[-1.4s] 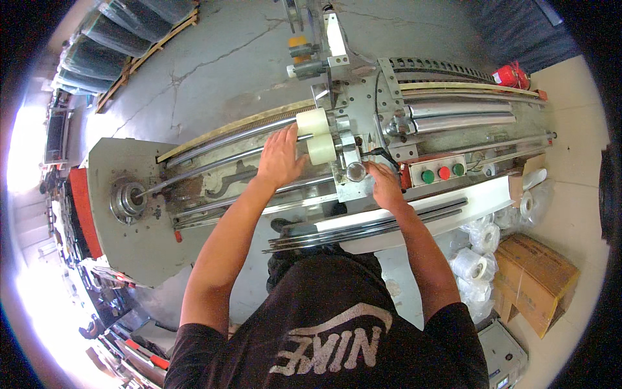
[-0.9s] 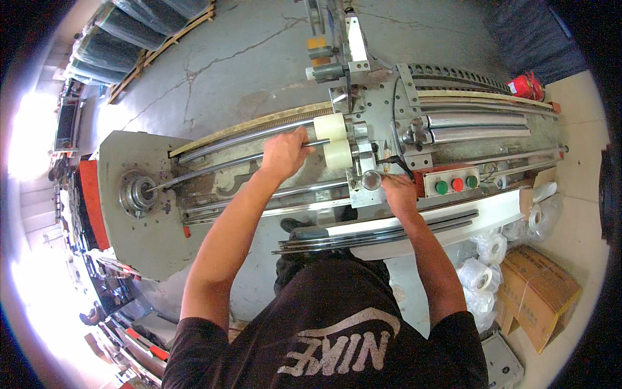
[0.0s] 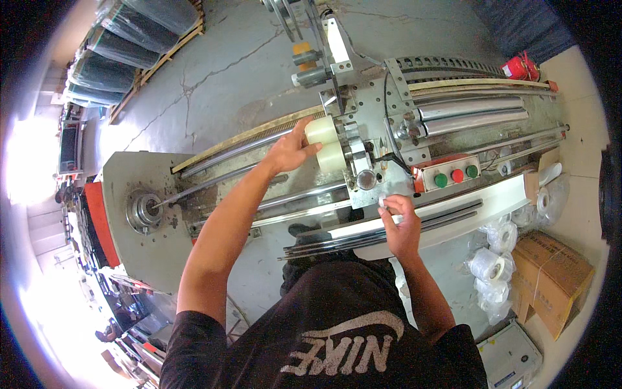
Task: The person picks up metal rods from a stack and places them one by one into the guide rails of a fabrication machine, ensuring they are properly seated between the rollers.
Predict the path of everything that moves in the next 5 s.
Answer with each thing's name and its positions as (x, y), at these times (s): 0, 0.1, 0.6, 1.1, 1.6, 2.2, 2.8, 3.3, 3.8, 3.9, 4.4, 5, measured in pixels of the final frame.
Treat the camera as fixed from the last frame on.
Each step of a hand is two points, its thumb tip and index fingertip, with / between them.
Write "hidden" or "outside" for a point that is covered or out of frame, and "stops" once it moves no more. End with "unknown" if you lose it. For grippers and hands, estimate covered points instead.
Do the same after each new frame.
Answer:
small white blade: (383, 203) (359, 195) (318, 153) (315, 149) (313, 125) (312, 126) (313, 128) (323, 163) (354, 205) (377, 195) hidden hidden
left hand: (318, 148)/(310, 121) (316, 145)/(310, 127) (311, 141)/(304, 140) (313, 142)/(314, 142) (309, 141)/(303, 135) (309, 139)/(301, 137) (308, 139)/(300, 138) (316, 144)/(315, 146) (315, 151)/(310, 147) (314, 154)/(309, 148) (315, 161)/(310, 154) (206, 194)/(201, 180)
right hand: (381, 209)/(387, 198) (360, 201)/(367, 189) (317, 159)/(326, 152) (315, 159)/(324, 151) (327, 133)/(321, 119) (323, 130)/(319, 121) (325, 133)/(315, 120) (317, 149)/(316, 153) (358, 221)/(355, 210) (373, 199)/(375, 188) (359, 207)/(357, 196) (282, 161)/(281, 166)

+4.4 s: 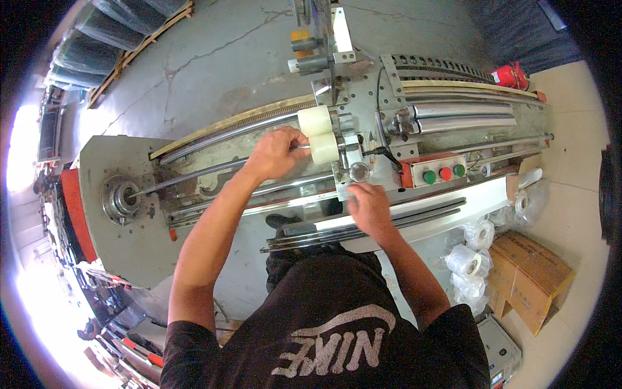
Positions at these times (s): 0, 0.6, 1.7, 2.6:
long dark metal rod: (218, 167) (229, 165) (265, 189) hidden
left hand: (306, 152)/(301, 144) (188, 183)/(183, 169) (200, 207)/(199, 198) (261, 226)/(267, 223)
right hand: (348, 200)/(345, 189) (271, 151)/(269, 156) (407, 153)/(398, 146) (403, 225)/(410, 225)

